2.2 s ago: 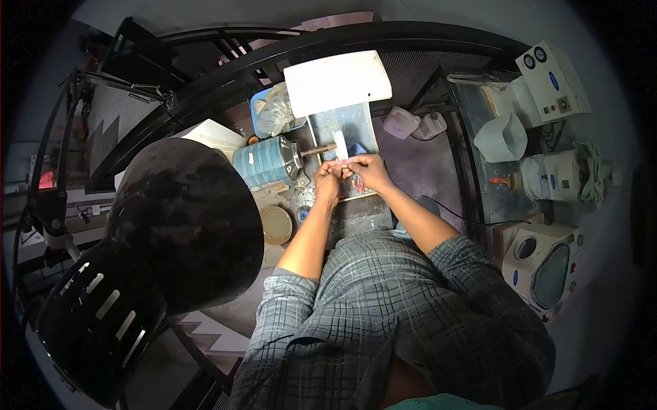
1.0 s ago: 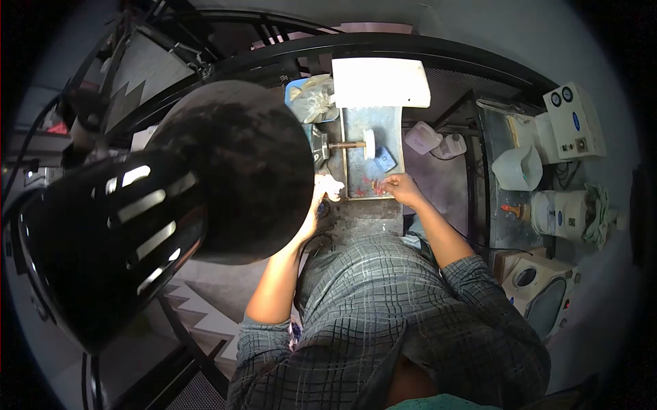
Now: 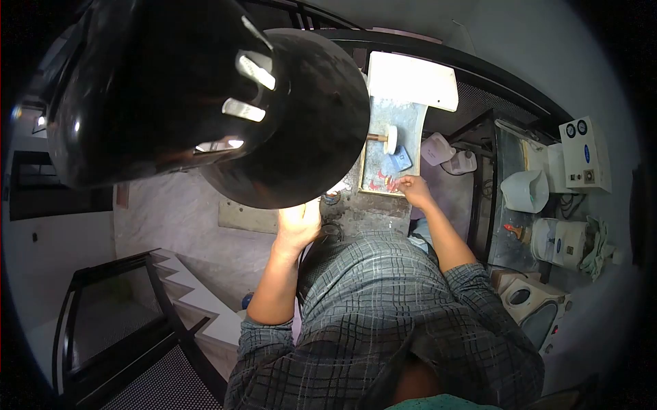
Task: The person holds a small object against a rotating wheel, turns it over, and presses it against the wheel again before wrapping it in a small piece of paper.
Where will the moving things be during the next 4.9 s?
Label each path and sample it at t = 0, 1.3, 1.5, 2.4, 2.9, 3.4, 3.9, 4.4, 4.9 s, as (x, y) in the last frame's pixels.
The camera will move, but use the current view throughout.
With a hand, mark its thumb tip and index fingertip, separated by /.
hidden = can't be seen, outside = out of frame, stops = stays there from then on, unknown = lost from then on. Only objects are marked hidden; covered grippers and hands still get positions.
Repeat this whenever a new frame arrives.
left hand: (316, 185)/(322, 181) (308, 185)/(307, 177) (300, 185)/(298, 179) (302, 186)/(301, 179) (305, 183)/(305, 179) (307, 186)/(306, 180) (306, 187)/(306, 182) (305, 188)/(305, 183) (310, 177)/(311, 180)
right hand: (399, 183)/(398, 182) (400, 184)/(399, 182) (404, 163)/(407, 155) (401, 163)/(415, 153) (399, 160)/(415, 151) unknown

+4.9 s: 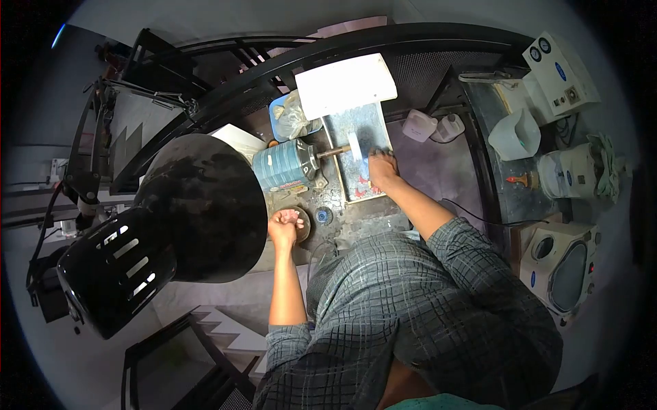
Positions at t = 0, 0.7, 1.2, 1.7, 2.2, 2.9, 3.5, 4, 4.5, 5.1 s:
small pink denture: (292, 217) (350, 174) (361, 164) (361, 163) (361, 163) (358, 163) (354, 162) stops
left hand: (294, 210)/(295, 212) (347, 168)/(352, 173) (358, 161)/(363, 163) (358, 161)/(361, 161) (359, 161)/(361, 161) (353, 161)/(359, 161) (352, 156)/(358, 159) stops
right hand: (374, 164)/(375, 153) (355, 173)/(353, 171) (366, 158)/(365, 160) (367, 156)/(368, 160) (366, 156)/(367, 159) (361, 162)/(362, 164) (360, 161)/(360, 160) (358, 162)/(357, 162) stops

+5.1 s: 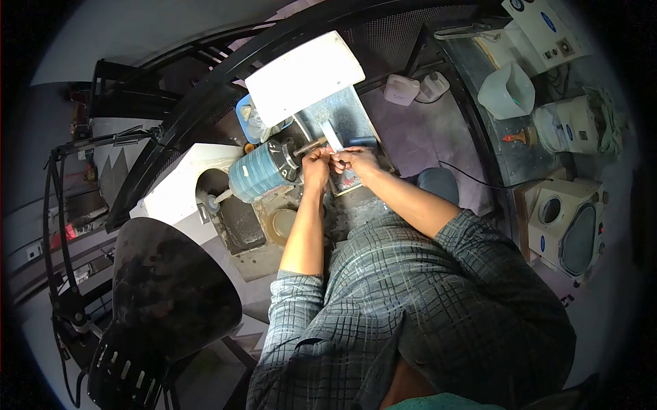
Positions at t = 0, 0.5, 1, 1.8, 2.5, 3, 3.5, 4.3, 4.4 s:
small pink denture: (331, 152) (330, 153) (331, 152) (332, 153) (340, 152) (342, 152) stops
right hand: (336, 152)/(334, 153) (335, 154)/(334, 154) (336, 151)/(334, 153) (336, 151)/(335, 153) (345, 145)/(347, 142) (347, 148)/(347, 146) (349, 150)/(348, 149) (346, 142)/(345, 141) (347, 141)/(346, 141)

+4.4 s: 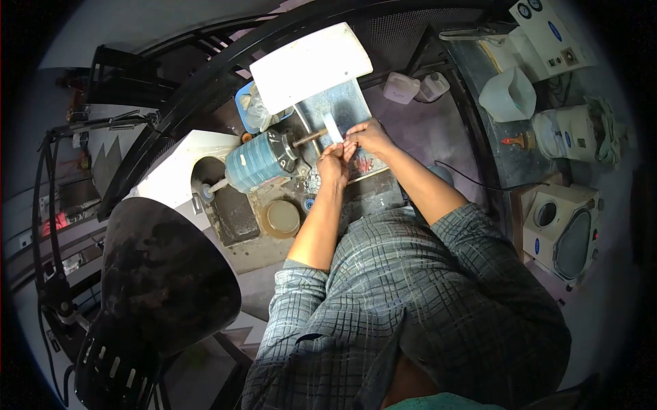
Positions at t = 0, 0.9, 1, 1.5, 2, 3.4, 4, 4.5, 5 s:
right hand: (348, 134)/(347, 134) (345, 135)/(344, 136) (344, 142)/(345, 144) (348, 135)/(346, 134) (348, 138)/(346, 136) (344, 137)/(344, 135) (340, 145)/(339, 143) stops

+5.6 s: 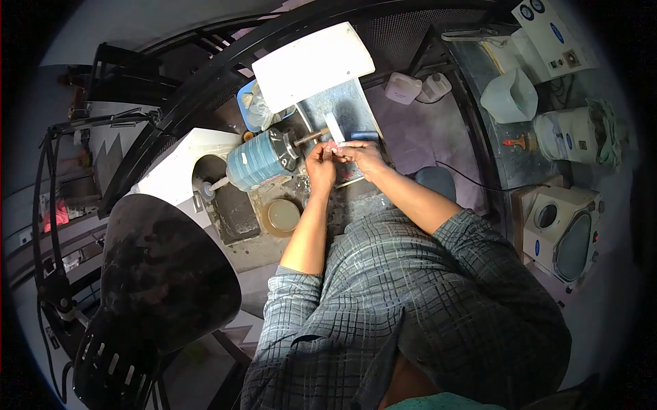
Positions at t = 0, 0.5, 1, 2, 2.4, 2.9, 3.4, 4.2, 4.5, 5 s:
right hand: (340, 148)/(339, 145) (339, 142)/(338, 142) (341, 146)/(339, 144) (341, 146)/(342, 145) (340, 144)/(339, 144) (339, 145)/(338, 144) (345, 142)/(345, 143) (350, 134)/(349, 133) (349, 134)/(348, 132) (351, 141)/(350, 141)

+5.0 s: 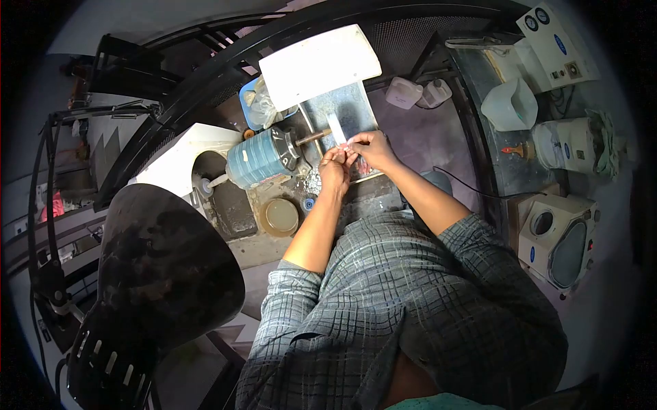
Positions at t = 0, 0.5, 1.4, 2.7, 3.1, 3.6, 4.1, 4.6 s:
left hand: (342, 146)/(343, 143) (337, 146)/(341, 143) (335, 152)/(342, 153) (328, 136)/(336, 140) stops

